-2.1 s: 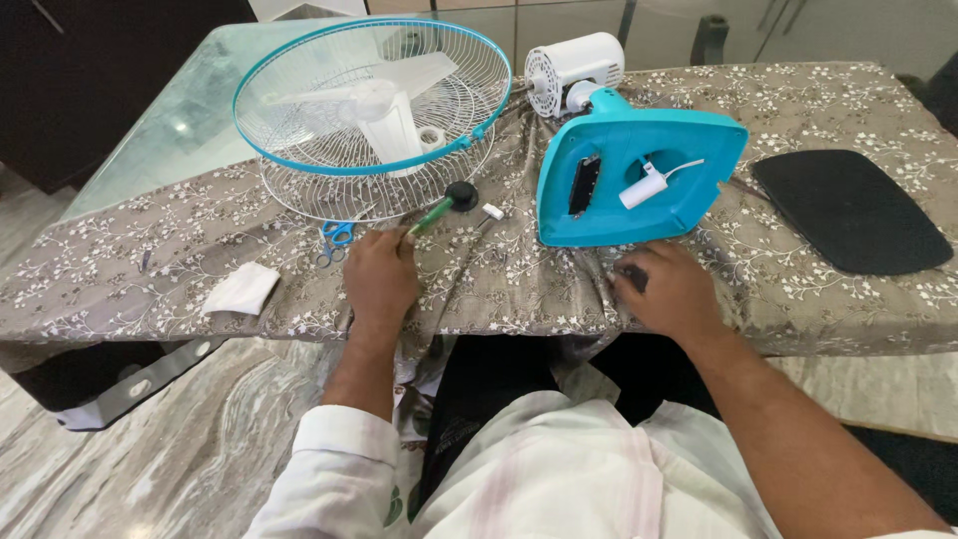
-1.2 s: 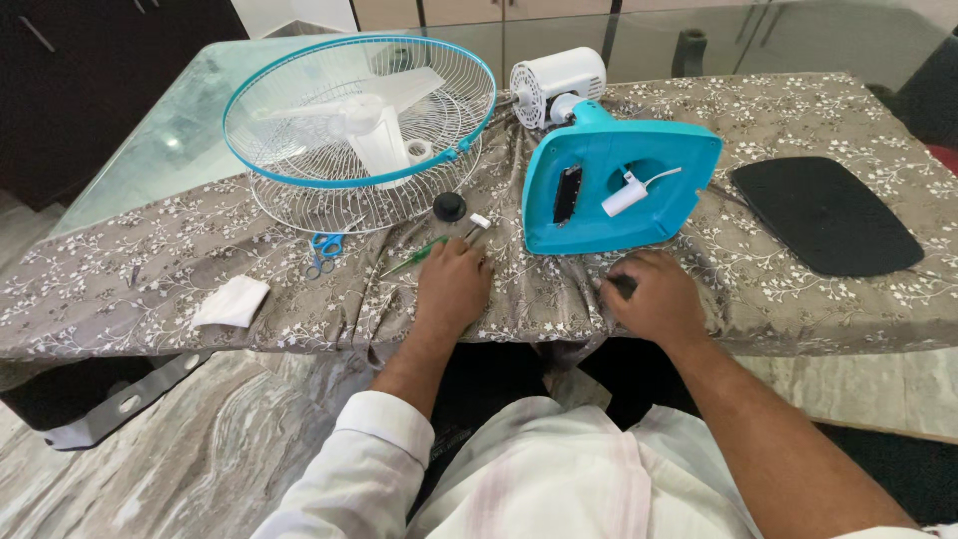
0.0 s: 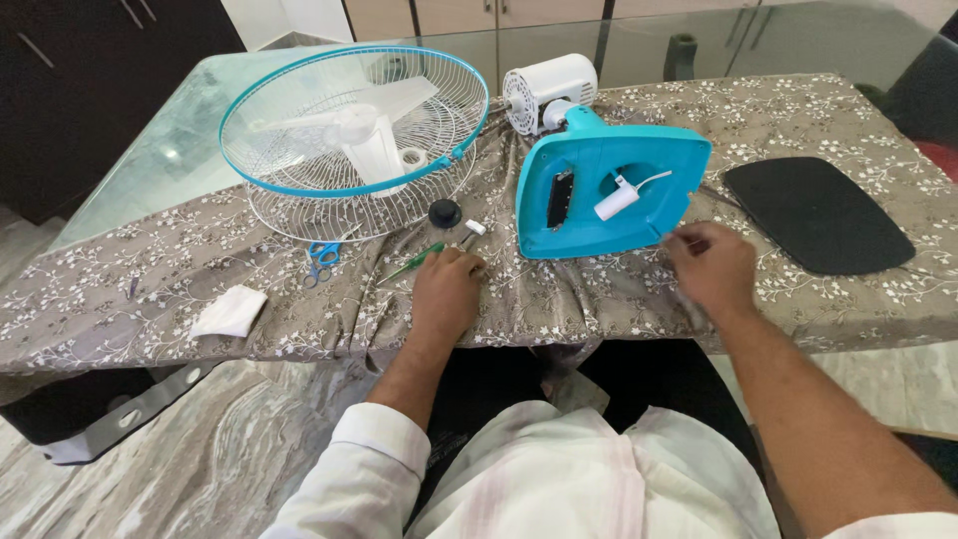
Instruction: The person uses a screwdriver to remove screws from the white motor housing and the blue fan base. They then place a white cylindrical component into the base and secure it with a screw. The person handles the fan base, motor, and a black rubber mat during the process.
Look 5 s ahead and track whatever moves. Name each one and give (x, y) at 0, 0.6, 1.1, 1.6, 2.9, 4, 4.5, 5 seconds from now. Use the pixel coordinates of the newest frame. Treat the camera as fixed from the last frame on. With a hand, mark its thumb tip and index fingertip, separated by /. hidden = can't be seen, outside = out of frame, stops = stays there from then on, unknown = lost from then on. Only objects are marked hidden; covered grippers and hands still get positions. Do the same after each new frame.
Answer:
black base cover mat: (817, 214) (817, 214) (815, 211) (859, 153) (616, 196) (609, 211) stops
blue fan base with white motor: (611, 187) (611, 187) (611, 187) (611, 187) (606, 129) (604, 146) stops
left hand: (479, 274)/(482, 266) (485, 274)/(482, 265) (537, 266)/(509, 217) (527, 255)/(487, 212) (535, 258)/(512, 216) (531, 249)/(506, 217) (536, 231)/(492, 184) (537, 228)/(496, 180)
right hand: (669, 243)/(675, 238) (788, 254)/(803, 246) (792, 256)/(850, 253) (899, 222)/(881, 239) (654, 241)/(717, 184) (659, 236)/(691, 226) (681, 220)/(684, 226) (671, 226)/(673, 204)

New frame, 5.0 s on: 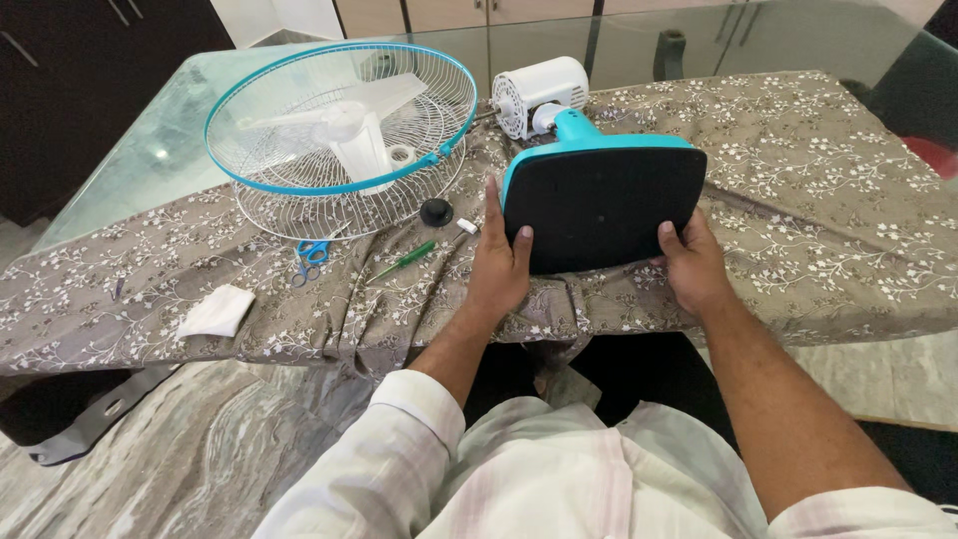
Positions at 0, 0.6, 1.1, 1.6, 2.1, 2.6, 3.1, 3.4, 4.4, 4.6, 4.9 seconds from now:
black base cover mat: (603, 208) (599, 206) (599, 207) (598, 206) (599, 205) (591, 200) (593, 200) (592, 203) (827, 175) (802, 225) (786, 235)
blue fan base with white motor: (599, 142) (596, 141) (596, 142) (595, 140) (594, 141) (590, 138) (592, 137) (590, 139) (594, 192) stops
left hand: (527, 226)/(485, 178) (522, 218)/(499, 196) (530, 225)/(497, 195) (534, 234)/(499, 197) (537, 224)/(485, 155) (546, 201)/(504, 153) (545, 216)/(503, 164) (543, 215)/(506, 178) (540, 242)/(486, 203) (531, 248)/(478, 207) (516, 250)/(480, 207)
right hand: (661, 224)/(664, 202) (650, 230)/(662, 212) (655, 225)/(662, 213) (653, 223)/(659, 207) (652, 204)/(668, 168) (639, 186)/(653, 159) (641, 188)/(658, 159) (639, 190)/(658, 163) (880, 237)/(874, 242) (831, 265)/(878, 282) (785, 233)/(856, 231)

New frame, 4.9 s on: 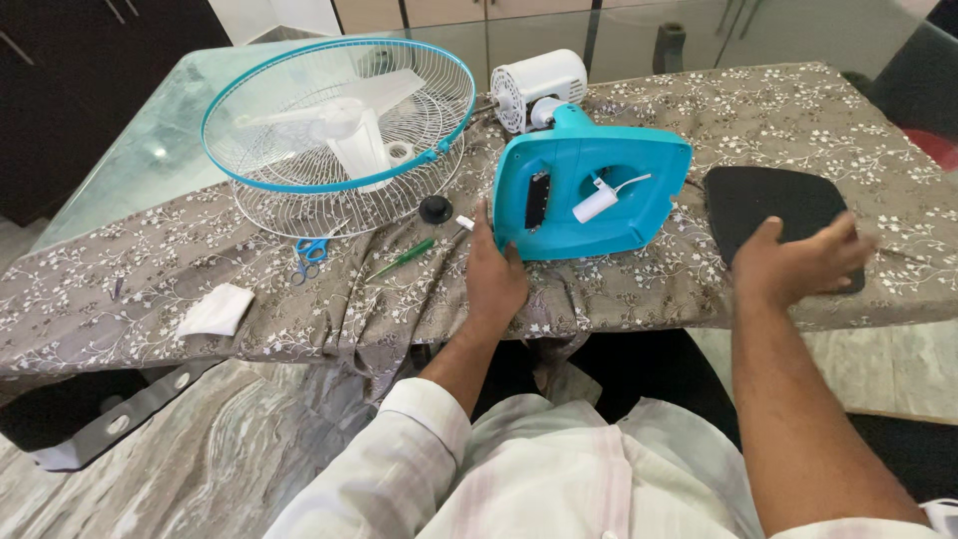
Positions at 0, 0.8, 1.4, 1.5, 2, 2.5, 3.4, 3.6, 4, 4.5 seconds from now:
green-handled screwdriver: (401, 259) (401, 259) (417, 249) (412, 251) (557, 263) (639, 248) (619, 234) (620, 234) (619, 219) (617, 213)
left hand: (512, 245)/(476, 201) (507, 247)/(483, 200) (405, 245)/(404, 229) (409, 262)/(396, 255) (542, 260)/(551, 249) (602, 246)/(632, 216) (598, 224)/(598, 165) stops
right hand: (781, 226)/(852, 223) (589, 199)/(598, 205) (550, 273)/(570, 271) (550, 272)/(570, 270) (617, 223)/(578, 251) (648, 229)/(622, 235) (627, 224)/(603, 225) (627, 223)/(603, 226) (621, 214)/(610, 216) (609, 217)/(623, 210)

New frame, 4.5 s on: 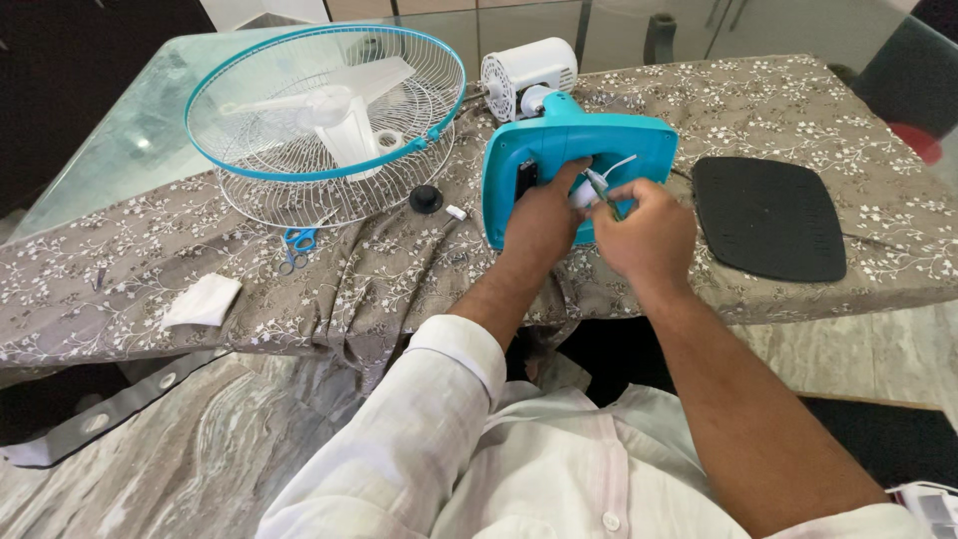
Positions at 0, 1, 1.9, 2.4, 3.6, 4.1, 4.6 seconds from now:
green-handled screwdriver: (606, 202) (608, 191) (609, 199) (625, 203) (601, 270) stops
left hand: (591, 213)/(584, 160) (589, 218)/(583, 162) (591, 217)/(585, 158) (592, 212)/(583, 158) (578, 259)/(566, 192) (576, 268)/(570, 195) (579, 269)/(572, 193)
right hand: (599, 206)/(613, 199) (606, 191)/(620, 203) (604, 202)/(613, 203) (623, 208)/(631, 199) (587, 182)/(609, 177) (579, 182)/(599, 171) (581, 179)/(589, 166)

